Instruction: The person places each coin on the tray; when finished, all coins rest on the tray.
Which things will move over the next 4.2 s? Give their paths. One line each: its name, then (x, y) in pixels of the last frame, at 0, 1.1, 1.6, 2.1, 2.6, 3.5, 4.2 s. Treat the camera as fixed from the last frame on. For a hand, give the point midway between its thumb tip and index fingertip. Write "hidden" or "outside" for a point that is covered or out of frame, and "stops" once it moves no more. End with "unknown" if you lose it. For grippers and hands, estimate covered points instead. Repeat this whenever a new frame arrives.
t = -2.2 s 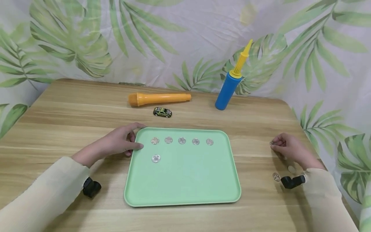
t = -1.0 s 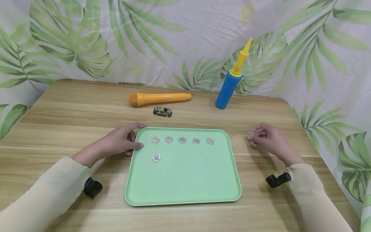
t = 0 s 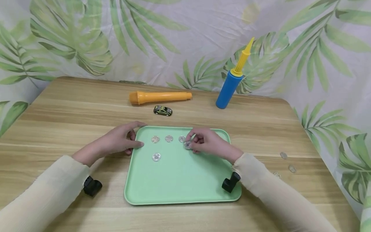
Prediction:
silver coin: (188, 145) (170, 154) stops
right hand: (182, 144) (164, 154) (163, 154) (170, 148) (207, 140) (271, 151) (275, 152)

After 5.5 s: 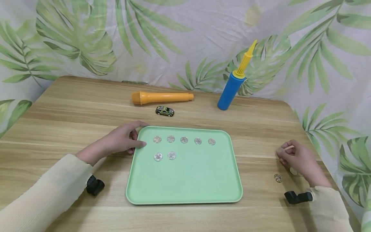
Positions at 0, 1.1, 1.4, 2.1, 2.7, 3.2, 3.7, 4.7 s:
silver coin: (279, 151) (206, 146) (194, 149) (185, 156) stops
right hand: (270, 149) (199, 146) (187, 149) (179, 155) (179, 155) (181, 152) (195, 150) (239, 154)

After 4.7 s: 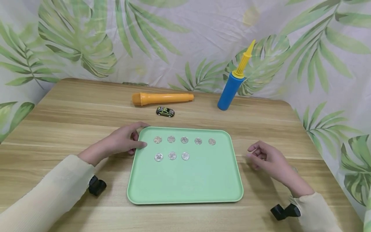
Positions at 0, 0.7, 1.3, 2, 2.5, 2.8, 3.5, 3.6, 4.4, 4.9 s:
pale gold coin: hidden hidden (279, 176) (278, 175) (264, 160) (246, 153) (207, 154) (204, 154) (200, 155) (200, 156)
right hand: (240, 153) (265, 168) (271, 172) (271, 172) (255, 158) (237, 152) (200, 153) (197, 154) (193, 155) (194, 155)

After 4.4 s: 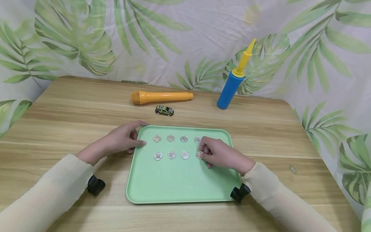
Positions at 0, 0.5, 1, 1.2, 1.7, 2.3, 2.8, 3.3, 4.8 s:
silver coin: (293, 169) (293, 169) (293, 169) (293, 169) (293, 169) (293, 169) (293, 169) (293, 169) (284, 161)
right hand: (193, 154) (193, 155) (194, 155) (194, 155) (197, 154) (236, 146) (273, 154) (285, 164) (276, 159)

